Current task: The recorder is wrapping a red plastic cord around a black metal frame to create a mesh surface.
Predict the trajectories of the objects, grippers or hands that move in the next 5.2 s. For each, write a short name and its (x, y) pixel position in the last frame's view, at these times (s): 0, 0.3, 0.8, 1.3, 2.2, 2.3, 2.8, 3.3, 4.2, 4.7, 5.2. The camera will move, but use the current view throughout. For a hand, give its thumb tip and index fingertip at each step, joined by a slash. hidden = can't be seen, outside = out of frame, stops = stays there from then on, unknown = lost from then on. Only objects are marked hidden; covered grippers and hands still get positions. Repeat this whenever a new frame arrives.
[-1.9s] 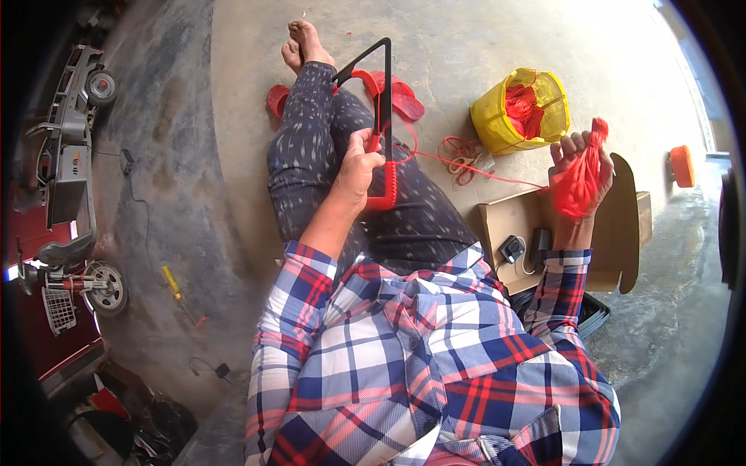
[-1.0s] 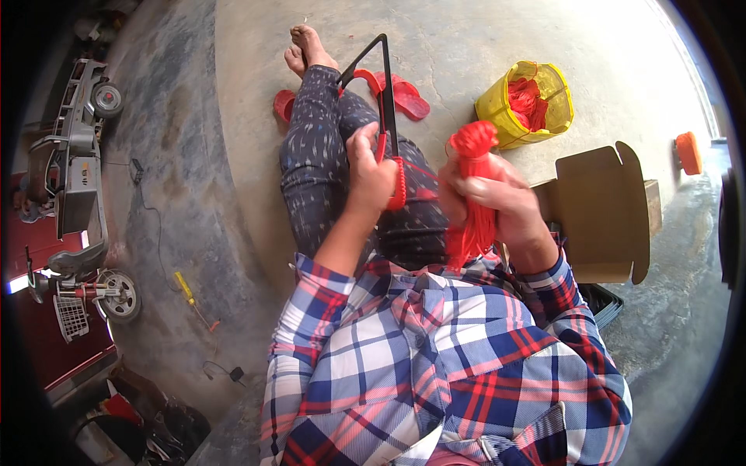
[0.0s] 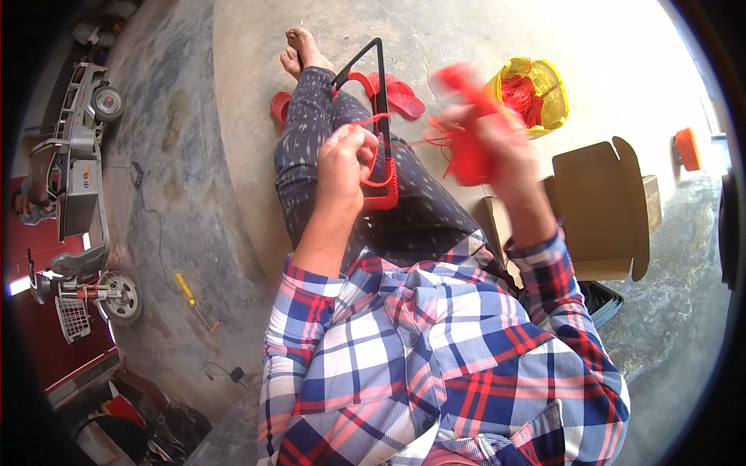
black metal frame partly wrapped in red cord: (382, 123) (384, 119) (386, 122) (376, 122) (400, 109) (401, 108) (402, 110) (400, 109) (398, 108) (400, 107) (381, 113)
bundle of red plastic cord: (470, 130) (671, 228) (578, 182) (427, 158) (360, 157) (337, 162) (379, 161) (407, 157) (422, 150) (438, 138) (569, 142)
left hand: (358, 130)/(369, 138) (376, 131)/(388, 144) (376, 150)/(380, 154) (439, 170)/(431, 154) (360, 146)/(365, 138) (363, 154)/(363, 154) (370, 160)/(369, 155) (398, 162)/(391, 158) (394, 163)/(387, 135) (396, 149)/(383, 132) (381, 149)/(385, 136)
right hand: (484, 115)/(464, 109) (689, 199)/(677, 215) (591, 171)/(577, 156) (441, 154)/(417, 156) (436, 140)/(434, 145) (421, 152)/(420, 151) (414, 167)/(409, 146) (414, 164)/(412, 146) (420, 156)/(422, 147) (468, 126)/(460, 112) (595, 98)/(581, 87)

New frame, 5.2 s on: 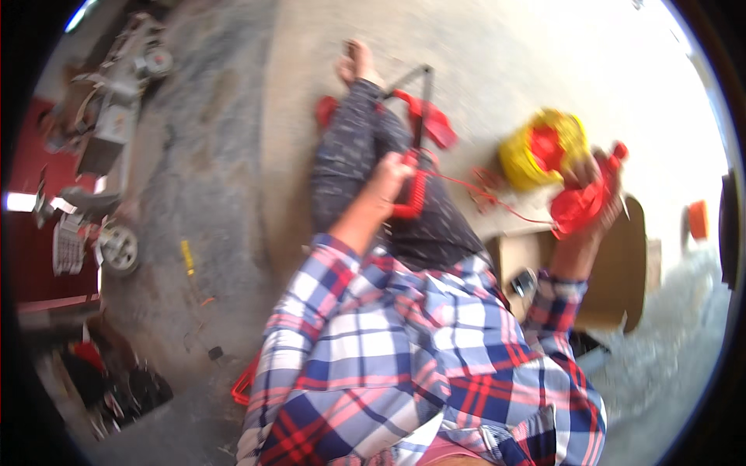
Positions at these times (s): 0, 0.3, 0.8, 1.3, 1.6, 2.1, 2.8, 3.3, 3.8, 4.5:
black metal frame partly wrapped in red cord: (420, 137) (424, 145) (422, 145) (423, 144) (418, 142) (425, 142) (424, 144) (426, 142) (413, 124) (435, 143)
bundle of red plastic cord: (585, 198) (464, 201) (468, 220) (456, 188) (429, 182) (467, 163) (464, 198) (497, 201) (443, 160) (429, 188)
left hand: (412, 171)/(418, 159) (417, 173)/(424, 165) (414, 171)/(416, 164) (398, 145)/(397, 146) (404, 161)/(395, 166) (409, 145)/(402, 149) (411, 164)/(426, 173) (415, 165)/(414, 164) (436, 148)/(436, 121) (425, 176)/(425, 173)
right hand: (616, 164)/(606, 152) (446, 184)/(447, 176) (458, 219)/(459, 206) (465, 197)/(457, 182) (420, 187)/(421, 162) (500, 152)/(487, 135) (450, 188)/(447, 185) (507, 180)/(490, 177) (491, 175)/(461, 191) (439, 189)/(442, 176)

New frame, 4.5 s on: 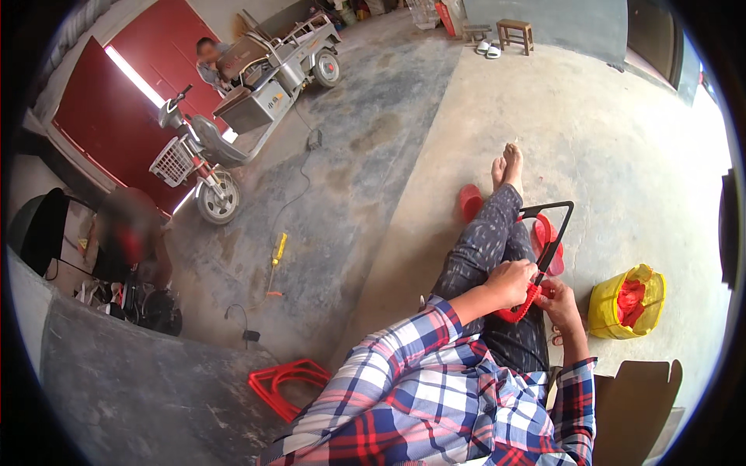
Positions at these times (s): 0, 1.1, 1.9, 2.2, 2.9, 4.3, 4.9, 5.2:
bundle of red plastic cord: (527, 294) (560, 312) (530, 290) (533, 276) (631, 330) (512, 279) (631, 341) (556, 321)
left hand: (528, 283)/(529, 280) (527, 277)/(533, 264) (522, 268)/(521, 272) (525, 259)/(519, 258) (531, 263)/(531, 262) (513, 285)/(525, 275) (522, 278)/(533, 269) (529, 291)/(539, 279)
right hand: (532, 298)/(538, 289) (554, 298)/(559, 294) (541, 300)/(537, 293) (529, 286)/(538, 268) (660, 299)/(647, 286) (524, 297)/(528, 279) (658, 329)/(654, 311) (569, 303)/(568, 287)

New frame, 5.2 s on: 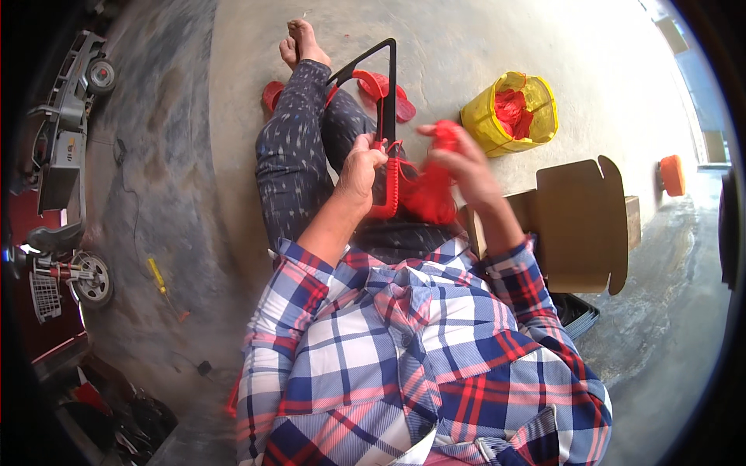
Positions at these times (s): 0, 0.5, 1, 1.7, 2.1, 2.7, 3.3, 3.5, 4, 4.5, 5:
bundle of red plastic cord: (435, 175) (528, 191) (553, 228) (365, 157) (608, 164) (452, 158) (462, 173) (432, 189) (349, 173) (489, 128) (421, 175)
left hand: (382, 158)/(388, 139) (380, 155)/(385, 139) (396, 152)/(395, 121) (347, 130)/(342, 133) (378, 140)/(378, 137) (370, 148)/(380, 134) (365, 142)/(362, 134) (434, 189)/(430, 165) (343, 176)/(350, 157) (376, 150)/(384, 136) (377, 154)/(386, 136)
right hand: (439, 149)/(428, 131) (533, 183)/(512, 144) (593, 206)/(558, 170) (388, 163)/(391, 132) (634, 138)/(623, 127) (439, 147)/(435, 146) (476, 150)/(457, 145) (447, 159)/(412, 170) (390, 167)/(388, 158) (540, 141)/(527, 126) (416, 155)/(404, 153)

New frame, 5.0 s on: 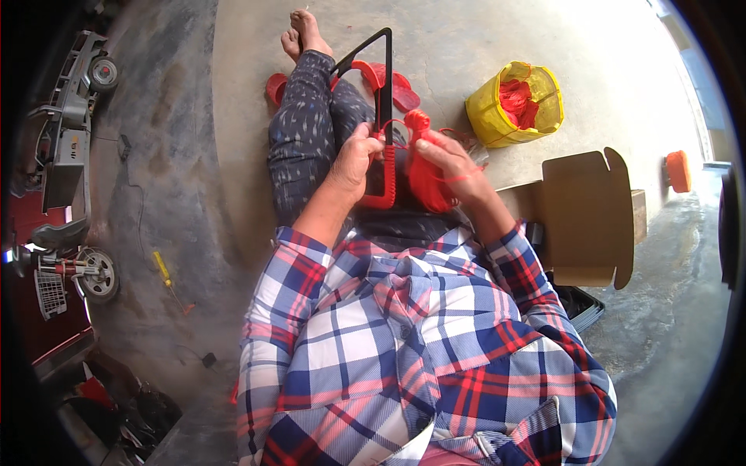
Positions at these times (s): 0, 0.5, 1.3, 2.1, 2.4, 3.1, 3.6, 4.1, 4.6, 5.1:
black metal frame partly wrapped in red cord: (385, 115) (383, 114) (380, 106) (376, 114) (380, 115) (383, 115) (382, 116) (384, 116) (376, 114) (365, 120)
bundle of red plastic cord: (424, 164) (490, 167) (369, 137) (551, 175) (428, 175) (374, 148) (571, 148) (439, 167) (447, 147) (387, 151)
left hand: (380, 144)/(389, 126) (383, 129)/(375, 104) (347, 107)/(350, 113) (373, 127)/(371, 122) (434, 183)/(438, 163) (372, 156)/(367, 140) (380, 138)/(386, 131) (379, 139)/(387, 129) (359, 114)/(355, 112) (361, 148)/(361, 149)
right hand: (419, 144)/(407, 142) (517, 167)/(471, 160) (388, 156)/(385, 125) (566, 155)/(544, 155) (444, 174)/(412, 191) (397, 158)/(393, 130) (597, 118)/(583, 109) (421, 150)/(417, 140) (443, 158)/(427, 135) (381, 167)/(375, 150)

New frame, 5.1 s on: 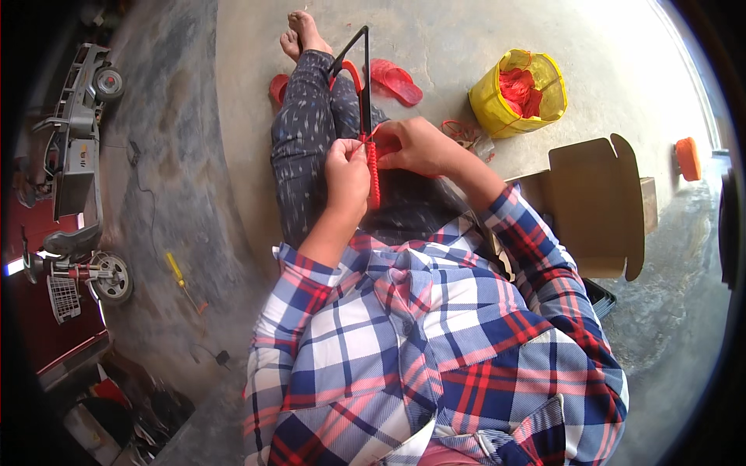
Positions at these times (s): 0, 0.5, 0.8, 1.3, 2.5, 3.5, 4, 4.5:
black metal frame partly wrapped in red cord: (366, 114) (376, 92) (380, 111) stops
bundle of red plastic cord: (389, 143) (373, 122) (508, 65) (430, 141) (435, 149) (345, 161) (449, 117) (494, 146)
left hand: (364, 141)/(364, 142) (339, 98)/(342, 102) (368, 121)/(368, 118) (376, 133)/(387, 120) (375, 120)/(380, 119) (341, 165)/(348, 156) (367, 127)/(370, 115) (376, 140)/(387, 124)
right hand: (384, 160)/(378, 143) (370, 142)/(366, 110) (545, 61)/(531, 48) (408, 127)/(407, 128) (419, 129)/(413, 128) (402, 158)/(395, 142) (486, 103)/(477, 93) (493, 112)/(487, 99)

